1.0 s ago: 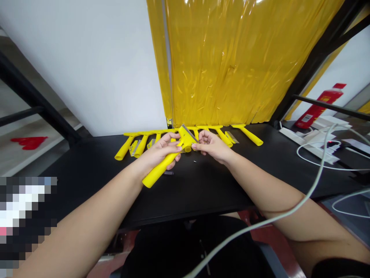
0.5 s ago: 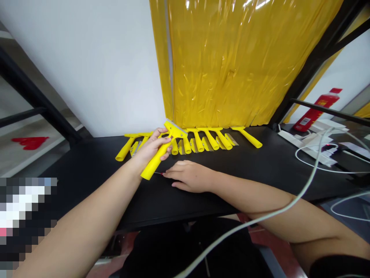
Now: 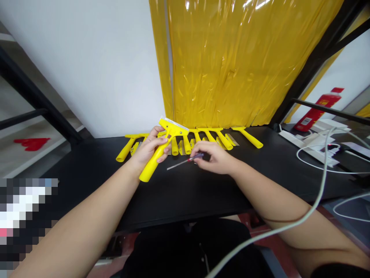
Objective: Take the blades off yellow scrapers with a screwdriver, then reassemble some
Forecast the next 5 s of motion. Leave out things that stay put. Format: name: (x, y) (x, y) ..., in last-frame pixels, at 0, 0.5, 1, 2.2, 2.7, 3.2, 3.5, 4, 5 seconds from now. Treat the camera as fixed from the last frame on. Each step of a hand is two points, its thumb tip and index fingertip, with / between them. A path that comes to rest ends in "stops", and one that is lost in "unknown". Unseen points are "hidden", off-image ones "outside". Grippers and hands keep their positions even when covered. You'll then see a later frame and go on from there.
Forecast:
yellow scraper: (159, 153) (160, 152) (161, 153) (165, 159) (165, 156) (173, 157) (173, 158) (170, 162) (170, 163)
small screwdriver: (188, 161) (202, 133) (201, 134) (200, 140) (196, 134) (200, 137) (200, 137) (198, 140) (198, 142)
left hand: (169, 142)/(163, 131) (171, 140)/(163, 131) (172, 141)/(164, 132) (177, 144)/(168, 138) (176, 145)/(166, 139) (183, 148)/(172, 143) stops
right hand: (196, 160)/(193, 160) (208, 136)/(206, 134) (207, 137)/(206, 135) (199, 142)/(202, 141) (197, 138)/(202, 136) (203, 141)/(206, 140) (202, 138)/(205, 144) (199, 144)/(204, 142) (199, 146)/(206, 152)

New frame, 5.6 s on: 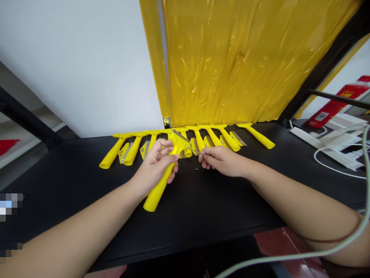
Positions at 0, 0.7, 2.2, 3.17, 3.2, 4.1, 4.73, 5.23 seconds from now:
small screwdriver: (199, 154) (199, 168) (200, 151) (200, 146) stops
right hand: (204, 158)/(201, 164) (198, 170)/(196, 172) (202, 156)/(192, 153) (201, 148)/(205, 145) (200, 151)/(205, 146) (201, 154)/(203, 147) (204, 144)/(206, 153) (203, 148)/(206, 154)

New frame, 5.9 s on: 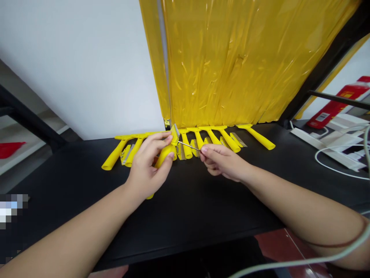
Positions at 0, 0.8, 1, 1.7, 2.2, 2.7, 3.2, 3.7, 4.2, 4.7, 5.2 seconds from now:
yellow scraper: (162, 161) (166, 163) (165, 162) (170, 167) (187, 150) (244, 132) (241, 137) (241, 137) (242, 137) (242, 137) (235, 127)
small screwdriver: (199, 151) (198, 155) (197, 154) (194, 177) (198, 176) stops
left hand: (172, 157)/(173, 144) (174, 161)/(184, 140) (174, 160)/(181, 140) (174, 146)/(168, 149) (187, 162)/(180, 151) (188, 168)/(183, 164) (188, 171)/(183, 171) (189, 173)/(184, 175) (188, 176)/(186, 178) (187, 179)/(188, 180) (182, 183)/(185, 185)
right hand: (200, 148)/(205, 161) (197, 155)/(199, 166) (196, 154)/(196, 165) (190, 171)/(188, 170) (204, 162)/(203, 156) (242, 129)/(243, 135) (238, 138)/(242, 141) (239, 138)/(243, 140) (240, 138)/(244, 140) (239, 137)/(244, 139) (222, 140)/(228, 135)

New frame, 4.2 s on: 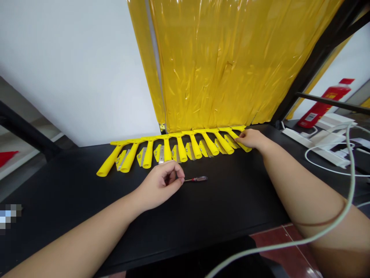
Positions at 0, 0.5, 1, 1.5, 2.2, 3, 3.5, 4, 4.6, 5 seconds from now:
left hand: (183, 179)/(181, 182) (181, 182)/(182, 184) (177, 187)/(179, 189) stops
right hand: (235, 140)/(239, 141) (233, 139)/(238, 141) (217, 143)/(222, 137) (220, 142)/(225, 137) (216, 140)/(221, 137) (207, 152)/(206, 144) (219, 139)/(219, 136) (230, 137)/(234, 134) (220, 143)/(222, 137) (221, 136)/(222, 134)

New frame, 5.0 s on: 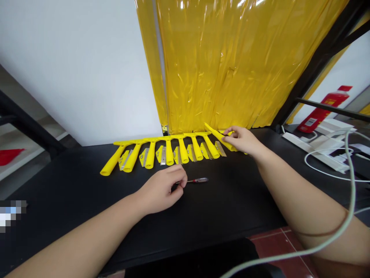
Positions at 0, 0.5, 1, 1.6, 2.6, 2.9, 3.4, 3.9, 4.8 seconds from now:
yellow scraper: (223, 139) (176, 160) (176, 166) (176, 167) (175, 167) (175, 167) (174, 167) (170, 167) (169, 166)
yellow blade clamp plate: (230, 144) (230, 144) (230, 144) (234, 160) (199, 180) stops
metal scraper blade: hidden (235, 144) (240, 156) (244, 166) (196, 175) stops
left hand: (178, 187)/(182, 190) (181, 164)/(183, 172) (175, 161)/(178, 167) (176, 162)/(176, 169) (176, 161)/(176, 167) (176, 162)/(177, 167) (177, 162)/(176, 168) (169, 164)/(173, 166) (169, 164)/(174, 166)
right hand: (222, 139)/(224, 136) (190, 179)/(188, 168) (233, 142)/(233, 145) (237, 161)/(237, 164) (209, 169)/(208, 172) (223, 152)/(223, 151) (223, 153)/(220, 151) (205, 176)/(201, 174) (206, 186)/(201, 182)

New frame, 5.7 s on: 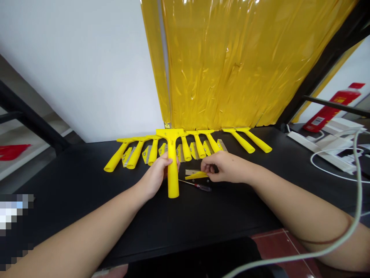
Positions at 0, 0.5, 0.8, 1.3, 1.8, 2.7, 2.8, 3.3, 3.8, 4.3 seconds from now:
yellow scraper: (172, 164) (169, 161) (170, 161) (170, 165) (171, 166) (173, 158) (174, 159) (176, 162) (179, 164) (179, 166)
yellow blade clamp plate: (197, 175) (202, 163) (200, 166) stops
metal scraper blade: (193, 172) (193, 172) (193, 172) (198, 174) (199, 174) (208, 158) (208, 158) (207, 153) (208, 148) (209, 150)
left hand: (173, 161)/(176, 163) (173, 160)/(174, 162) (174, 161)/(175, 163) (178, 155)/(176, 163) (176, 152)/(181, 158) (178, 159)/(175, 160) (180, 160)/(176, 160) (182, 164)/(178, 161) (182, 168)/(177, 165) (183, 169)/(178, 167)
right hand: (213, 176)/(205, 176) (213, 167)/(206, 162) (212, 169)/(208, 168) (206, 179)/(201, 176) (208, 179)/(198, 173) (205, 161)/(207, 157) (205, 161)/(207, 157) (205, 162)/(206, 155) (206, 151)/(211, 149) (205, 152)/(206, 149)

